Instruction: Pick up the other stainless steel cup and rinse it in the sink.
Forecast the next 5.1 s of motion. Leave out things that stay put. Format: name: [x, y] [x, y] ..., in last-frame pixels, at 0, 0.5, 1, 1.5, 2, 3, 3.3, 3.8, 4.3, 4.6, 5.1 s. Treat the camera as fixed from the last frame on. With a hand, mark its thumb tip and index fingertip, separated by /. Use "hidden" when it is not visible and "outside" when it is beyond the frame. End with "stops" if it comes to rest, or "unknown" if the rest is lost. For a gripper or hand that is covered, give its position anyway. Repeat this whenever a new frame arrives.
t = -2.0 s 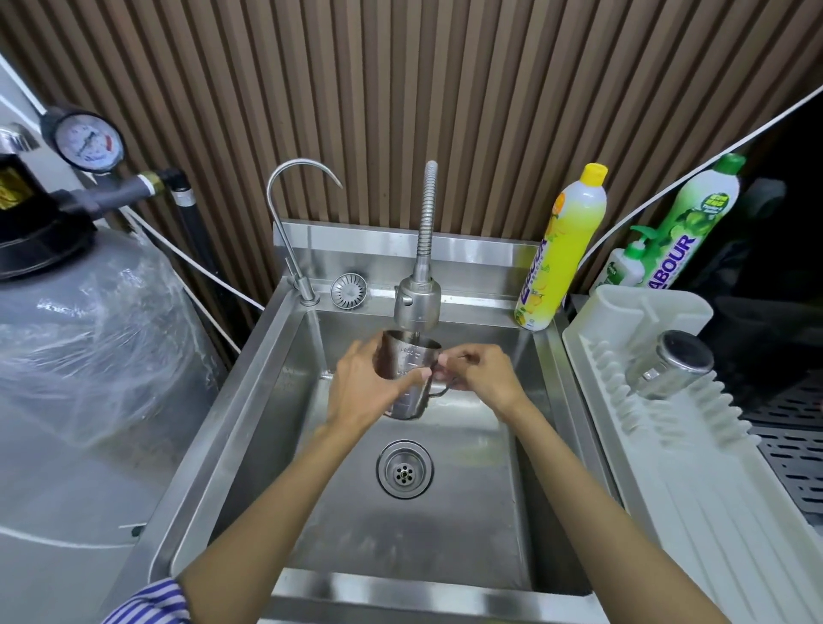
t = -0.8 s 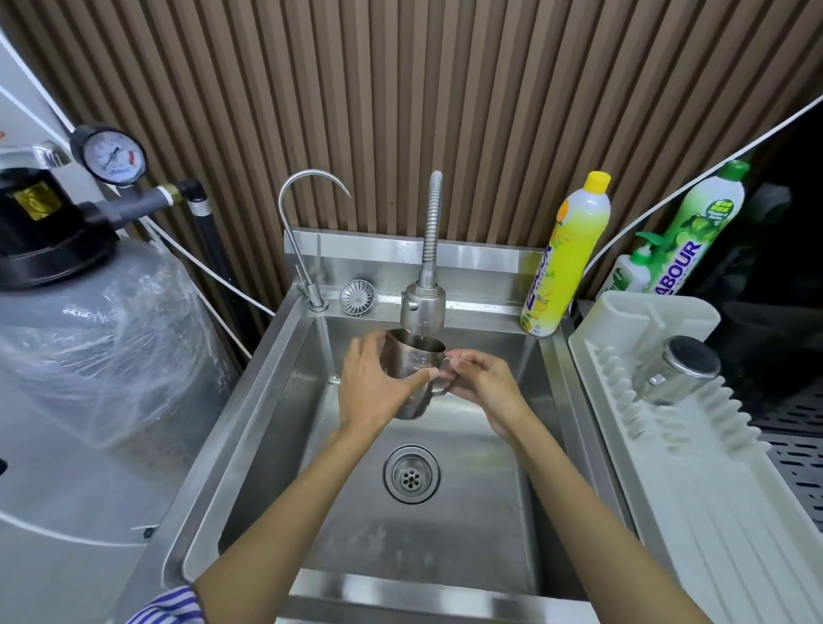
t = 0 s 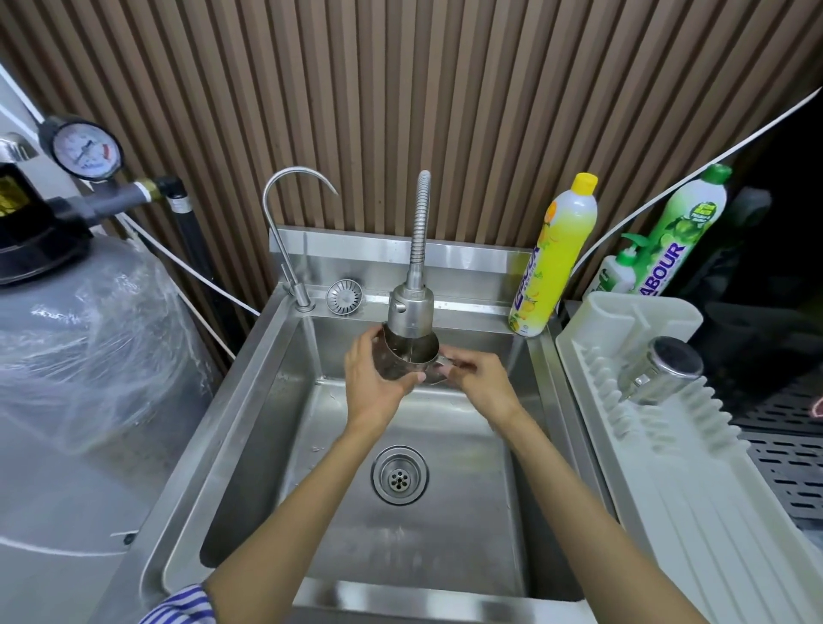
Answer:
stainless steel cup with handle: [408, 355] [403, 395] [414, 353] [401, 349] [440, 386] [410, 394] [441, 384] [407, 349] [403, 391] [430, 384] [419, 342]
left hand: [426, 376]/[387, 330] [429, 378]/[381, 358] [441, 380]/[407, 349] [419, 370]/[383, 314] [453, 370]/[407, 365] [434, 370]/[385, 362] [443, 377]/[421, 371] [433, 370]/[384, 333] [439, 379]/[384, 358] [448, 380]/[412, 370] [443, 368]/[399, 327]
right hand: [444, 370]/[435, 347] [446, 379]/[430, 374] [461, 362]/[443, 347] [428, 376]/[418, 354] [458, 352]/[452, 350] [441, 370]/[437, 367] [453, 352]/[447, 348] [452, 354]/[433, 336] [439, 381]/[431, 388] [452, 355]/[453, 356] [456, 354]/[453, 351]

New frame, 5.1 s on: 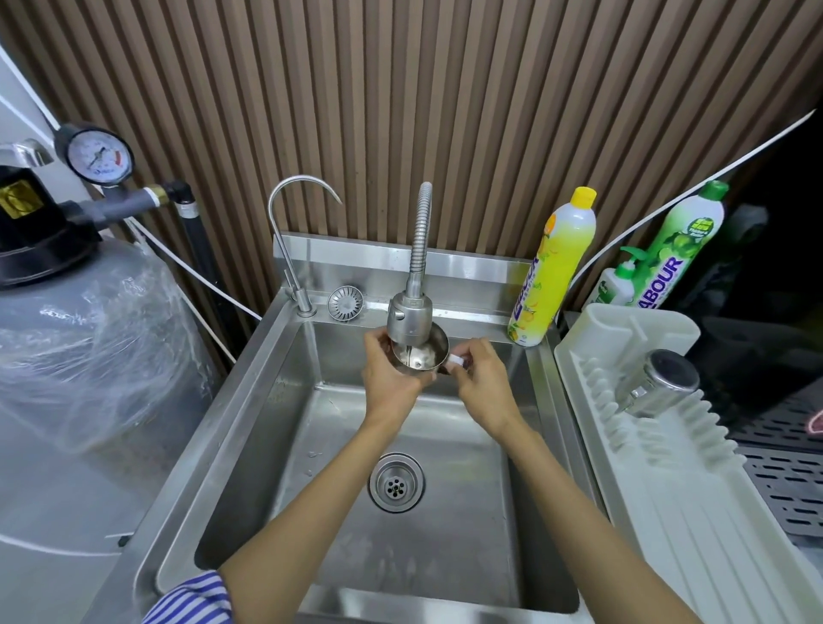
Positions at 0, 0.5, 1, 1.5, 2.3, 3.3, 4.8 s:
stainless steel cup with handle: [418, 350] [399, 385] [427, 378] [404, 355] [425, 407] [387, 377] [402, 400]
left hand: [441, 376]/[398, 335] [434, 377]/[379, 353] [447, 387]/[411, 376] [423, 379]/[385, 331] [440, 370]/[408, 384] [421, 367]/[375, 337] [416, 365]/[385, 359]
right hand: [454, 362]/[451, 359] [427, 380]/[427, 379] [448, 359]/[449, 353] [432, 369]/[434, 362] [455, 366]/[448, 369] [422, 378]/[417, 378] [438, 371]/[438, 377]

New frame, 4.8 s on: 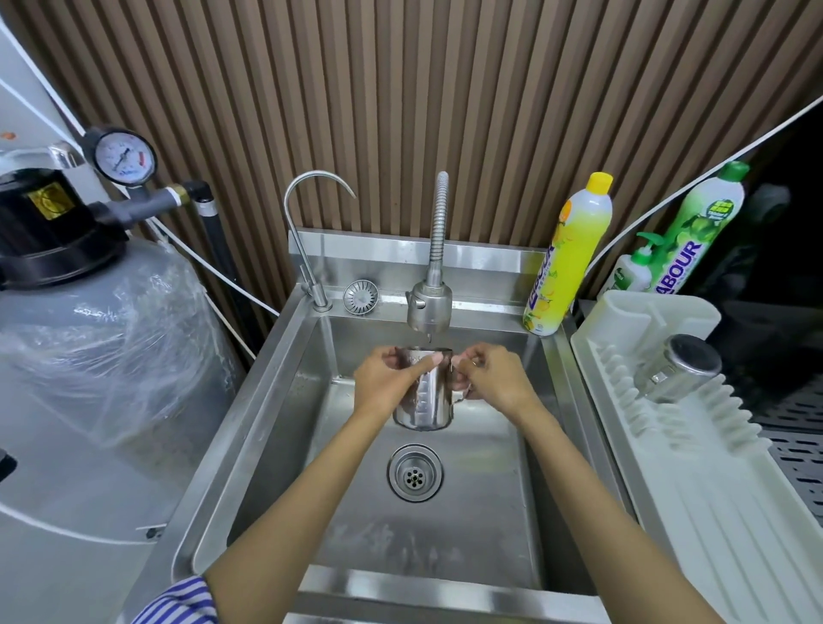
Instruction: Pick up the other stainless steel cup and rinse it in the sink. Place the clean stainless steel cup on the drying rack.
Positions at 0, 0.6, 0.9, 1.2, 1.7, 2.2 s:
stainless steel cup with handle: [423, 389] [443, 369] [440, 360] [432, 378] [441, 366] [602, 339]
left hand: [436, 354]/[405, 349] [426, 348]/[431, 357] [450, 368]/[422, 344] [441, 353]/[409, 360] [417, 336]/[425, 358] [582, 354]/[569, 330]
right hand: [457, 359]/[458, 366] [474, 351]/[482, 370] [476, 360]/[471, 371] [450, 374]/[458, 364] [426, 382]/[454, 346] [583, 351]/[619, 331]

